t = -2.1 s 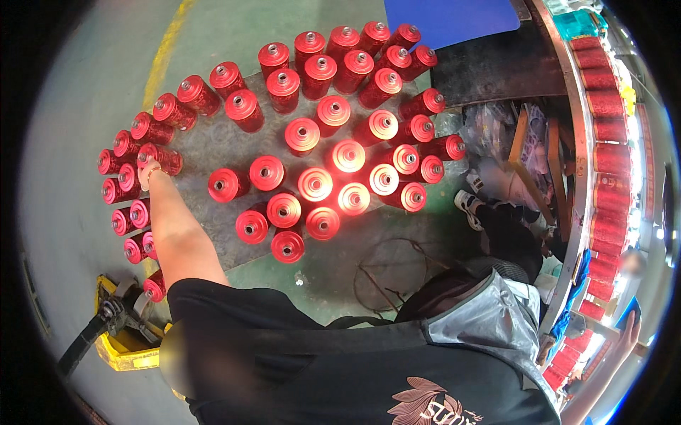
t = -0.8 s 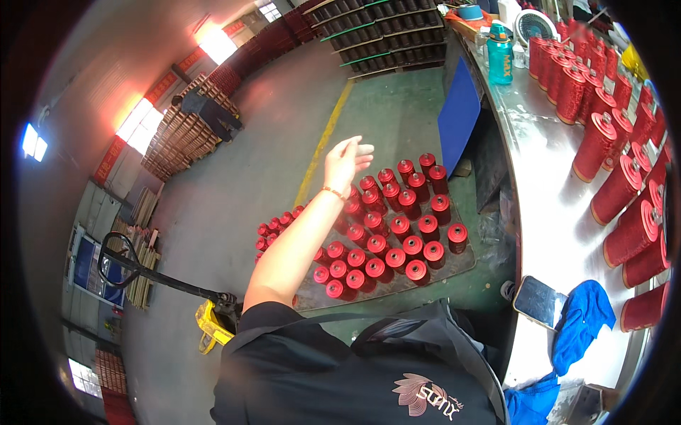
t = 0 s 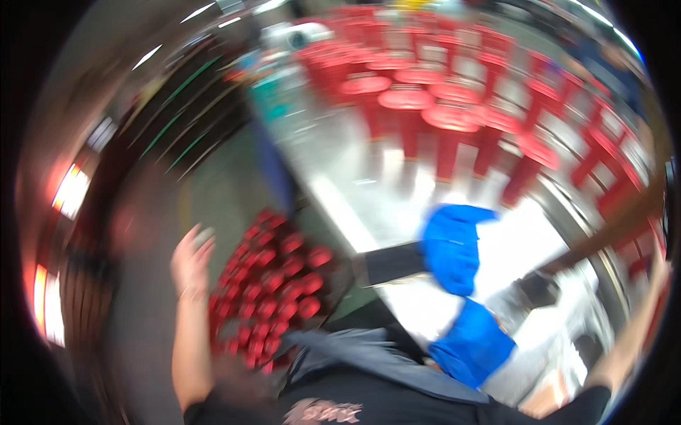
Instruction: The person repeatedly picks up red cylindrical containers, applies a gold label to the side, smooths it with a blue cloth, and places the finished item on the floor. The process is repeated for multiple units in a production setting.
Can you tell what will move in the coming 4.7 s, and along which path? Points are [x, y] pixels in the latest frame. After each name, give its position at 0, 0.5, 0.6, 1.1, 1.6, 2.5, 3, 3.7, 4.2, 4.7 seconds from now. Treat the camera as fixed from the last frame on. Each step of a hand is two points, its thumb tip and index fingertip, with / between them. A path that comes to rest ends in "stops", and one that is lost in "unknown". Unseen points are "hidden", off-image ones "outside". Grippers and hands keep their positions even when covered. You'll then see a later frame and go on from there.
red embossed cylindrical bottle: hidden [644, 283] [642, 288] [507, 346] [495, 330] [496, 324] [500, 328] stops
gold label strip: hidden hidden hidden hidden hidden hidden [544, 419] [484, 403] [472, 391] [465, 373]
dark blue scraper card: hidden [636, 308] [641, 326] [547, 374] [512, 367] [573, 411] outside outside outside [474, 416]
left hand: [191, 238]/[197, 226] [235, 189]/[247, 176] [289, 185]/[304, 166] [516, 343]/[522, 328] [508, 327]/[507, 301] [452, 360]/[494, 301] [453, 393]/[521, 338] [450, 382]/[460, 377] [458, 387]/[470, 384] [455, 364]/[453, 360]

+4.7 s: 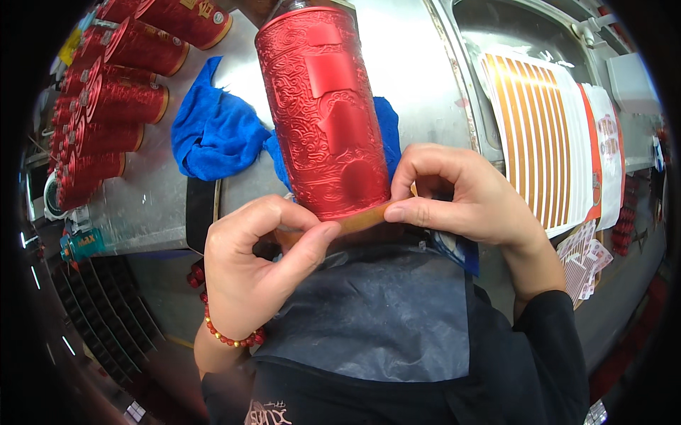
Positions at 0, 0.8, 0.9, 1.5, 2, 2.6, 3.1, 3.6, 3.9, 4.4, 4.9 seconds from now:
red embossed cylindrical bottle: [322, 117] [322, 117] [322, 117] [322, 117] [322, 117] [322, 120] [328, 118] [335, 117] [345, 115] [350, 109] [354, 110]
gold label strip: [360, 221] [350, 223] [348, 223] [344, 226] [344, 226] [345, 226] [357, 224] [363, 222] [366, 220] [370, 209] [378, 213]
dark blue scraper card: [458, 251] [457, 244] [457, 244] [453, 244] [451, 244] [447, 243] [452, 240] [456, 237] [454, 235] [454, 231] [458, 230]
left hand: [328, 231]/[318, 232] [313, 228]/[306, 231] [311, 227]/[305, 233] [305, 227]/[302, 230] [305, 227]/[299, 231] [308, 226]/[298, 230] [321, 225]/[303, 230] [322, 221]/[303, 223] [296, 201]/[286, 189] [357, 262]/[371, 251] [342, 256]/[323, 222]

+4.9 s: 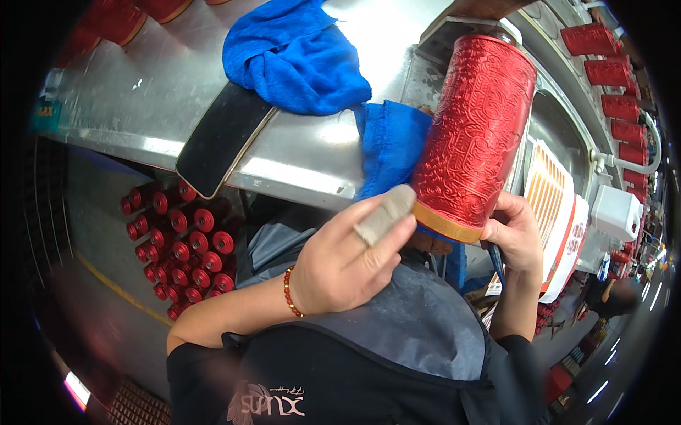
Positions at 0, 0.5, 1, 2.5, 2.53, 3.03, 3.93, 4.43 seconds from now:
red embossed cylindrical bottle: [473, 136] [460, 128] [457, 131] [450, 118] [451, 118] [453, 126] [454, 119] [452, 127]
dark blue scraper card: [496, 263] [493, 273] [501, 278] [484, 270] [485, 270] [494, 273] stops
left hand: [392, 253]/[416, 217] [448, 225]/[486, 165] [440, 233]/[465, 139] [452, 219]/[482, 185] [452, 219]/[482, 175] [437, 232]/[460, 147] [439, 237]/[473, 213] [426, 235]/[445, 147]
right hand: [471, 230]/[481, 228] [456, 233]/[471, 234] [471, 242]/[483, 242] [457, 231]/[466, 230] [459, 231]/[467, 230] [466, 233]/[473, 232] stops

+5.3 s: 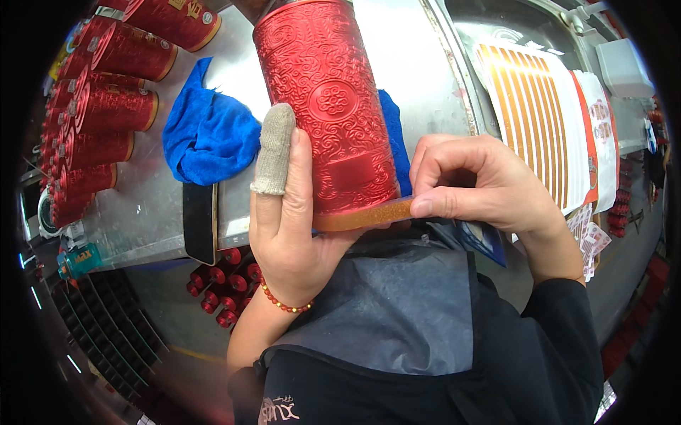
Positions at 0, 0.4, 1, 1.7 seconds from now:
gold label strip: [364, 218] [357, 218] [355, 218] [344, 220]
dark blue scraper card: [482, 240] [466, 234] [461, 233] [456, 232]
left hand: [379, 206]/[296, 122] [377, 215]/[288, 126] [366, 236]/[274, 133] [364, 208]/[273, 130]
right hand: [410, 216]/[427, 211] [401, 208]/[418, 203] [398, 201]/[416, 196] [389, 205]/[407, 197]

